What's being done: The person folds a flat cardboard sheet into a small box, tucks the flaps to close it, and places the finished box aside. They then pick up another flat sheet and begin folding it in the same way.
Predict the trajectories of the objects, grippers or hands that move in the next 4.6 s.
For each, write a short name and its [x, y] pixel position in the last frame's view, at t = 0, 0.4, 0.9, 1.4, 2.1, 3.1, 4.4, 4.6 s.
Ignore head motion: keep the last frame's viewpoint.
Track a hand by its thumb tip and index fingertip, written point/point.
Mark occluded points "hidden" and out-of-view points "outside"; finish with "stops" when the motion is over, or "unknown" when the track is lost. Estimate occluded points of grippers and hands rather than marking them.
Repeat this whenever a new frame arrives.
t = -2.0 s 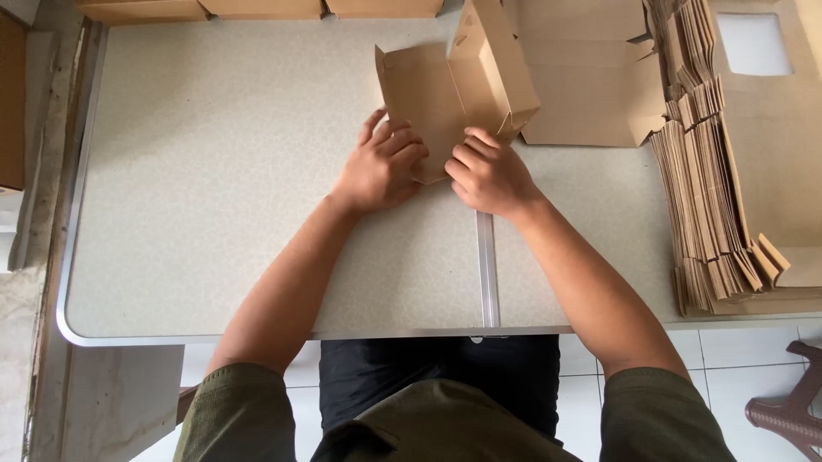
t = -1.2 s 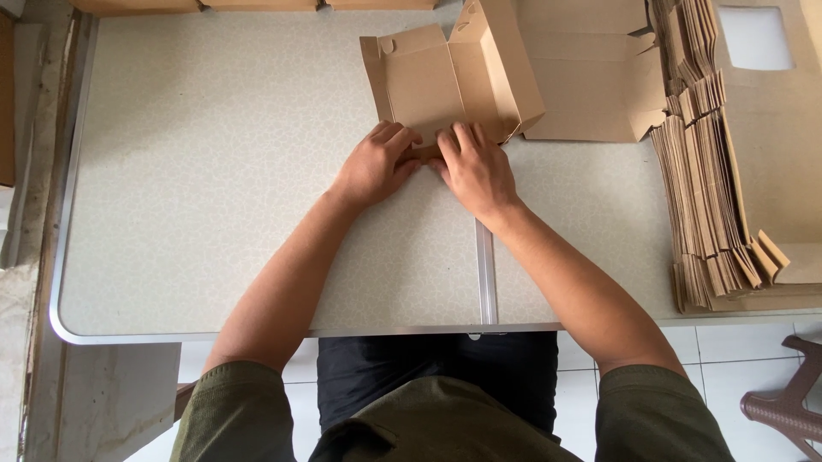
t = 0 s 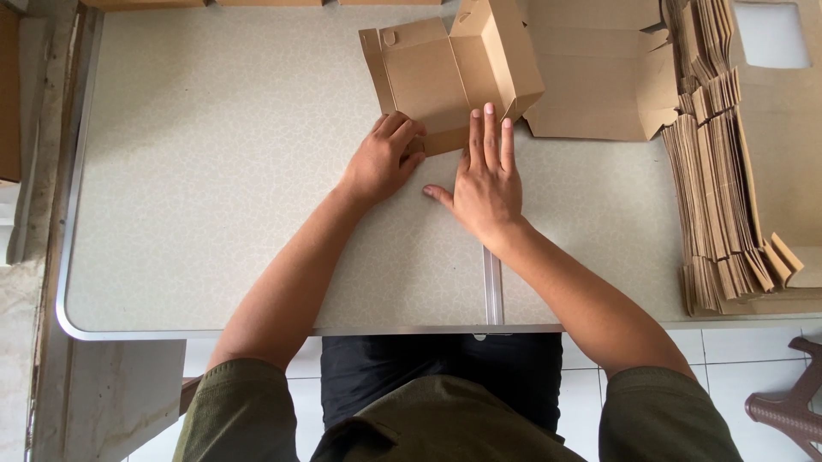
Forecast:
small brown cardboard box: [457, 76] [454, 76] [410, 94] [414, 81] [432, 75] [430, 75] [388, 79] [391, 77]
left hand: [421, 155]/[423, 135] [422, 152]/[417, 118] [414, 149]/[414, 139] [416, 156]/[422, 130] [412, 163]/[424, 146] [420, 146]/[421, 149] [415, 144]/[429, 138] [414, 144]/[429, 136]
right hand: [423, 189]/[468, 141] [450, 169]/[430, 127] [476, 132]/[463, 133] [454, 147]/[432, 136] [460, 144]/[447, 139] [442, 153]/[449, 142] [451, 152]/[460, 134] [452, 153]/[460, 134]

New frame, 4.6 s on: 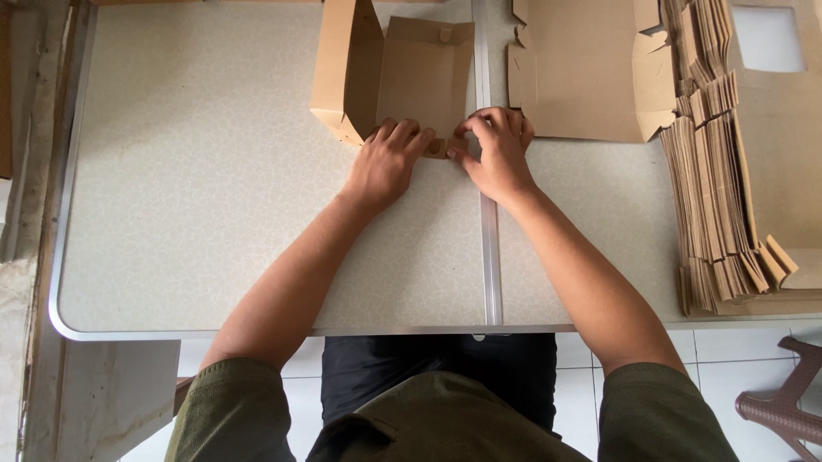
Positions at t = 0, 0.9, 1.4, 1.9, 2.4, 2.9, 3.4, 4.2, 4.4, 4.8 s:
left hand: [414, 144]/[429, 137] [453, 201]/[447, 134] [452, 214]/[444, 135] [453, 209]/[443, 134] [453, 202]/[436, 135] [451, 198]/[436, 133] [453, 190]/[436, 134] [429, 156]/[426, 157] [431, 151]/[425, 156] [437, 171]/[429, 170]
right hand: [452, 154]/[460, 135] [459, 150]/[459, 119] [428, 183]/[455, 134] [428, 175]/[453, 150] [438, 171]/[459, 154] [437, 169]/[464, 153] [454, 163]/[462, 145] [456, 158]/[465, 152] [464, 142]/[476, 145] [464, 146]/[464, 149]

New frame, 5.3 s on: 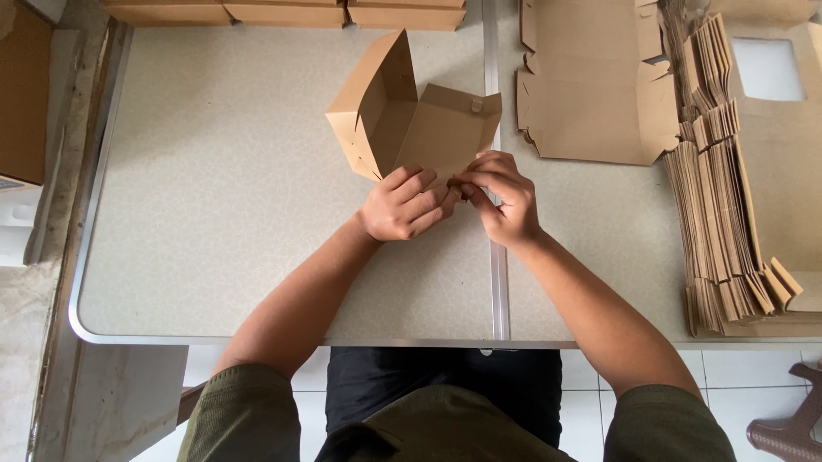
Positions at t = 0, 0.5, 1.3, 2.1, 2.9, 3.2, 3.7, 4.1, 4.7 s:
small brown cardboard box: [410, 118] [412, 113] [413, 102] [414, 98] [415, 100] [411, 101] [415, 109] [419, 102] [401, 101]
left hand: [456, 200]/[444, 200] [459, 198]/[452, 198] [453, 180]/[450, 184] [445, 177]/[438, 174] [447, 178]/[439, 181] [447, 186]/[437, 182] [444, 189]/[435, 186] [428, 188]/[430, 181] [442, 177]/[431, 176]
right hand: [463, 180]/[457, 177] [463, 181]/[456, 179] [457, 176]/[452, 175] [455, 184]/[452, 181] [457, 182]/[456, 182] [457, 192]/[462, 175] [456, 175]/[461, 177] [502, 147]/[508, 128] [450, 177]/[441, 174]

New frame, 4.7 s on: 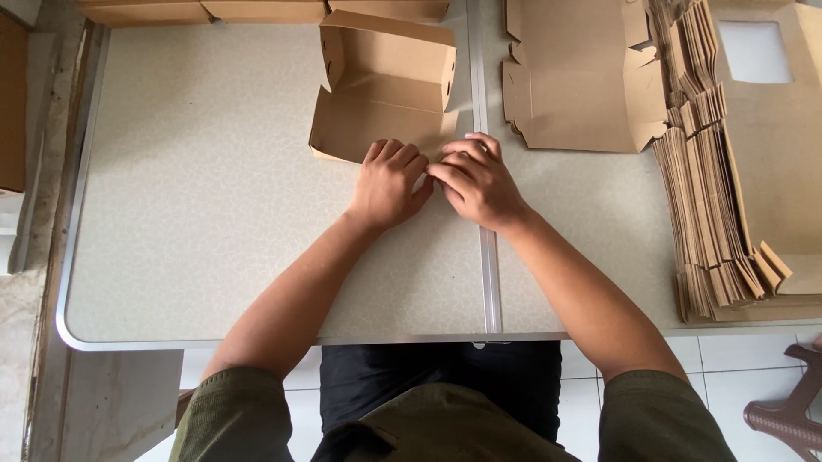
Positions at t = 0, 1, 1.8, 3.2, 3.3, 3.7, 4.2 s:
left hand: [430, 173]/[419, 173] [428, 173]/[432, 169] [430, 168]/[434, 160] [443, 162]/[449, 149] [442, 162]/[438, 143] [444, 166]/[441, 164] [440, 170]/[426, 168]
right hand: [438, 174]/[429, 170] [445, 165]/[450, 168] [449, 160]/[450, 166] [446, 152]/[448, 162] [449, 153]/[451, 163] [447, 159]/[452, 169] [452, 171]/[442, 174]

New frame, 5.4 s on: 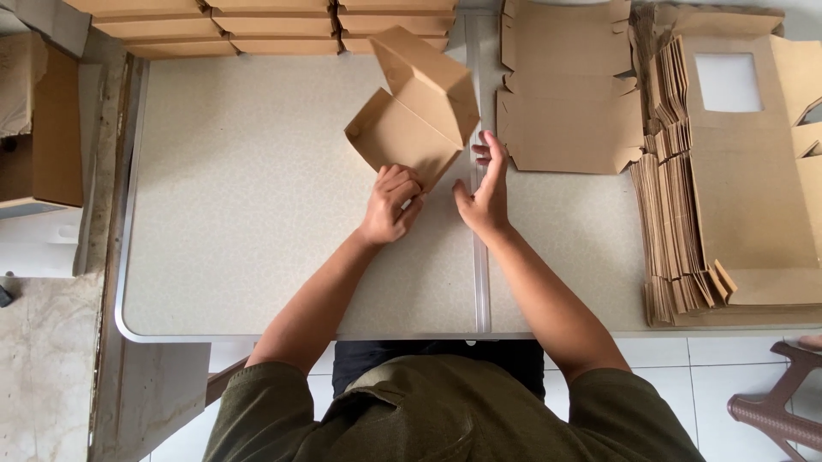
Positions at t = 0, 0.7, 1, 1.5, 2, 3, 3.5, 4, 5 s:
small brown cardboard box: [415, 113] [416, 127] [410, 128] [410, 130] [411, 132] [432, 148] [431, 147] [429, 149] [426, 152]
left hand: [427, 193]/[416, 202] [425, 200]/[415, 206] [421, 195]/[414, 195] [401, 196]/[388, 145] [371, 155]/[350, 110] [406, 174]/[374, 123] [408, 170]/[373, 121] [415, 172]/[378, 119] [416, 172]/[375, 129]
right hand: [462, 184]/[489, 134] [449, 186]/[445, 157] [442, 185]/[442, 176] [447, 183]/[447, 176] [457, 183]/[467, 166] [475, 186]/[494, 156] [475, 180]/[492, 157] [464, 180]/[487, 158] [459, 186]/[486, 163]

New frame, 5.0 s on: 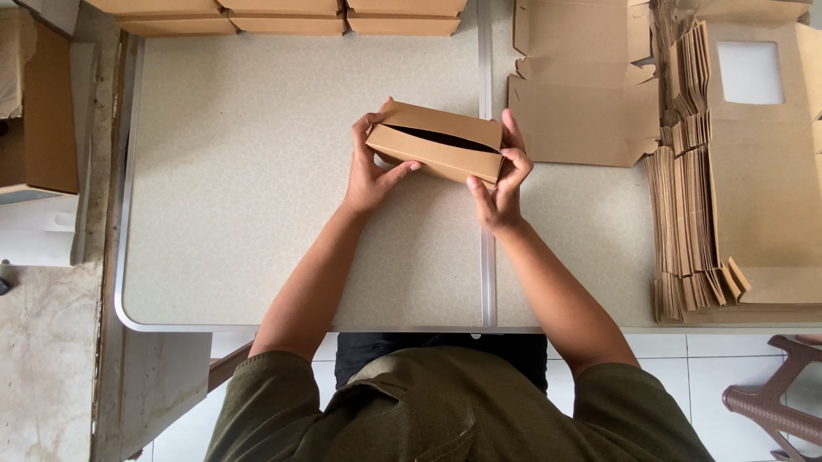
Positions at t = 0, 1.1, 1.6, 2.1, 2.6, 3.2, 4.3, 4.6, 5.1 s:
small brown cardboard box: [435, 142] [434, 141] [433, 144] [432, 149] [431, 151] [434, 156] [436, 189] [436, 210] [427, 236]
left hand: [424, 163]/[383, 116] [423, 164]/[383, 117] [416, 161]/[383, 117] [417, 168]/[379, 134] [409, 172]/[394, 112] [403, 158]/[386, 129] [405, 158]/[403, 160] [415, 169]/[414, 171] [419, 188]/[421, 182]
right hand: [470, 178]/[499, 155] [463, 173]/[481, 146] [468, 171]/[478, 142] [459, 181]/[478, 140] [451, 190]/[477, 138] [460, 177]/[477, 143] [476, 159]/[477, 161] [460, 177]/[466, 180] [437, 220]/[458, 214]

